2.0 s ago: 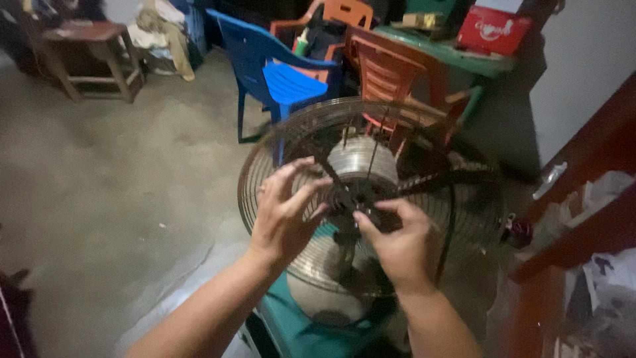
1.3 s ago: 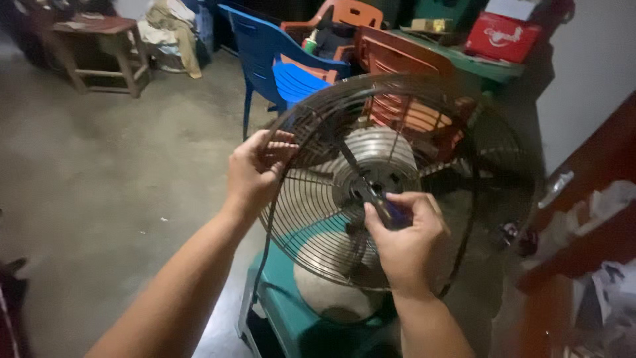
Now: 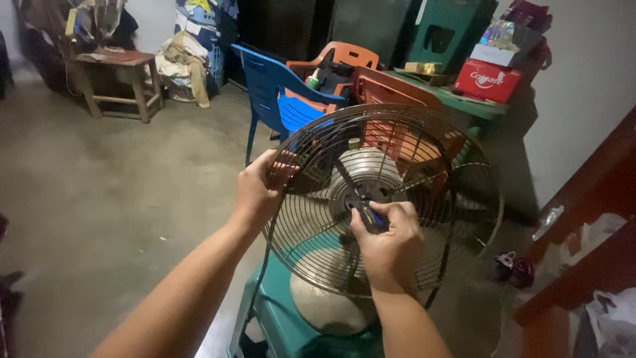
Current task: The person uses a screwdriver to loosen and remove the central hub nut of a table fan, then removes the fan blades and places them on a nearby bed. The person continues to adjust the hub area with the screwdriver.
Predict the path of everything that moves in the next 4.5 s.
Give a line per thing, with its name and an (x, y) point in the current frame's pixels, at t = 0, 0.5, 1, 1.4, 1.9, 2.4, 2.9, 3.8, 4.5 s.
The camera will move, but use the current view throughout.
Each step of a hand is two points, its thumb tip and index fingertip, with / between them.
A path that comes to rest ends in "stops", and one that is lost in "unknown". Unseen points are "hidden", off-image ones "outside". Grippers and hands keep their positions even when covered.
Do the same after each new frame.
blue and black screwdriver: (370, 215) (368, 214) (366, 214) (363, 216) (352, 216) (361, 204) stops
right hand: (355, 213)/(373, 208) (352, 212)/(370, 206) (354, 213)/(365, 204) (353, 212)/(360, 203) (338, 217)/(344, 196) (356, 219)/(352, 205) (352, 208)/(368, 192) (359, 218)/(356, 215) (357, 215)/(365, 200)

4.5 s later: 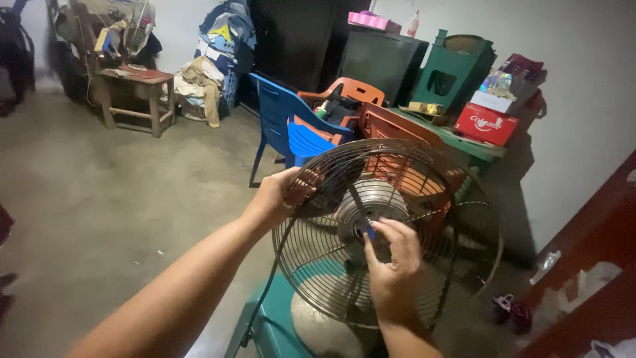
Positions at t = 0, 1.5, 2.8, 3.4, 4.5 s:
right hand: (367, 237)/(376, 223) (365, 243)/(371, 238) (360, 238)/(362, 227) (373, 241)/(363, 228) (367, 243)/(357, 230)

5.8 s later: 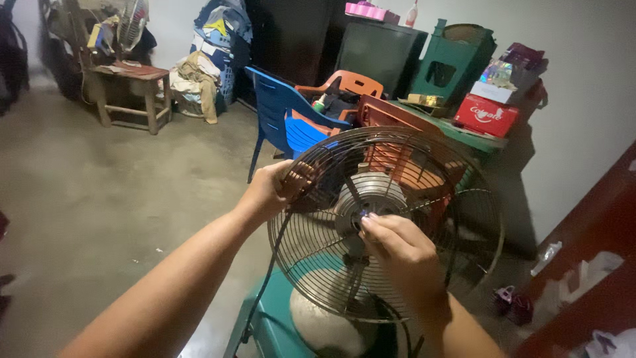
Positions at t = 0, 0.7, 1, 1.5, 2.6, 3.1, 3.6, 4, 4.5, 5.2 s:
blue and black screwdriver: (365, 215) (366, 224) (368, 223) (363, 225) (364, 218) (368, 229) (364, 217) (363, 216) (361, 218) (359, 223)
right hand: (362, 234)/(365, 219) (369, 238)/(368, 224) (384, 241)/(373, 230) (354, 244)/(361, 228) (371, 236)/(367, 221) (354, 236)/(366, 221) (361, 232)/(365, 215) (361, 234)/(362, 219) (369, 235)/(363, 221) (383, 234)/(361, 226)

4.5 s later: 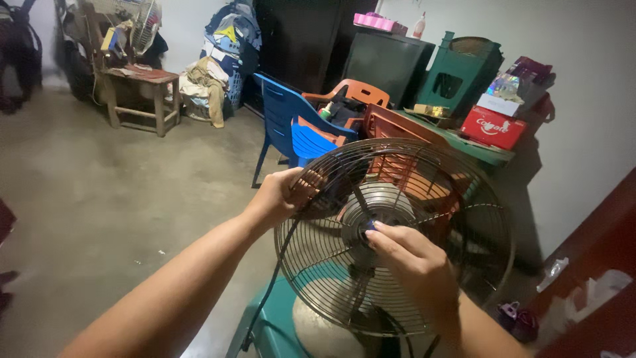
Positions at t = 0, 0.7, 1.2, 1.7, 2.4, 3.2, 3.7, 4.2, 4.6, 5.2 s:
blue and black screwdriver: (371, 228) (369, 232) (368, 233) (378, 234) (380, 234) (394, 239) (394, 252) (364, 266) (369, 260) (371, 254)
left hand: (309, 197)/(320, 184) (311, 195)/(319, 183) (312, 194)/(318, 184) (312, 193)/(319, 184) (315, 189)/(320, 181) (311, 193)/(315, 186) (311, 195)/(318, 189) (317, 195)/(320, 191) (320, 199)/(319, 199) (320, 197)/(323, 194)
right hand: (378, 245)/(373, 230) (393, 245)/(371, 235) (394, 251)/(371, 240) (366, 252)/(368, 238) (384, 251)/(379, 238) (387, 255)/(396, 246) (385, 254)/(400, 246) (383, 266)/(365, 265) (384, 261)/(366, 254) (382, 250)/(365, 243)

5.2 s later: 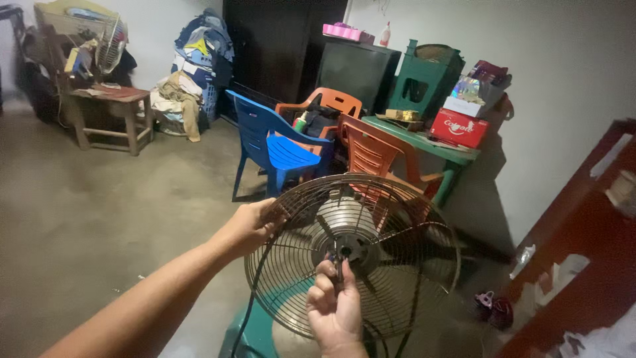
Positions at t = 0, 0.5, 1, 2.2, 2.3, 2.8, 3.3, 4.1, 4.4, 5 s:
blue and black screwdriver: (338, 268) (334, 273) (338, 273) (335, 266) (336, 262) (333, 266) (337, 262) (332, 255) (329, 263) (334, 249)
right hand: (348, 263)/(332, 258) (343, 265)/(330, 273) (348, 266)/(333, 273) (339, 255)/(325, 260) (343, 257)/(329, 262) (338, 259)/(321, 250) (342, 253)/(329, 251) (324, 248)/(317, 261) (336, 250)/(328, 259) (330, 249)/(326, 260)

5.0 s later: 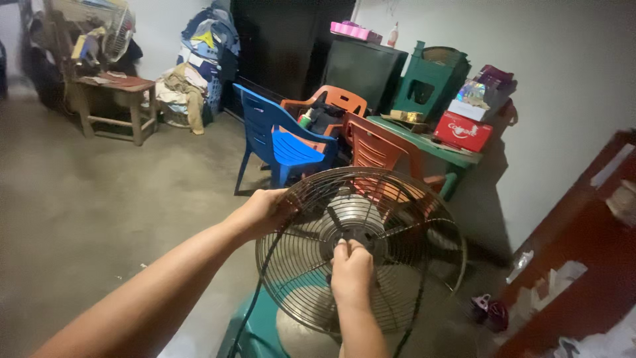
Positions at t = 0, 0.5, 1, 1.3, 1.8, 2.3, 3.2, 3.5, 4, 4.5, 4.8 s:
right hand: (342, 242)/(337, 253) (341, 246)/(349, 239) (341, 244)/(362, 246) (340, 247)/(352, 255) (341, 257)/(346, 257) (335, 257)/(333, 240) (347, 255)/(333, 243) (345, 250)/(341, 245) (341, 259)/(339, 251) (338, 258)/(339, 242) (343, 257)/(338, 243)

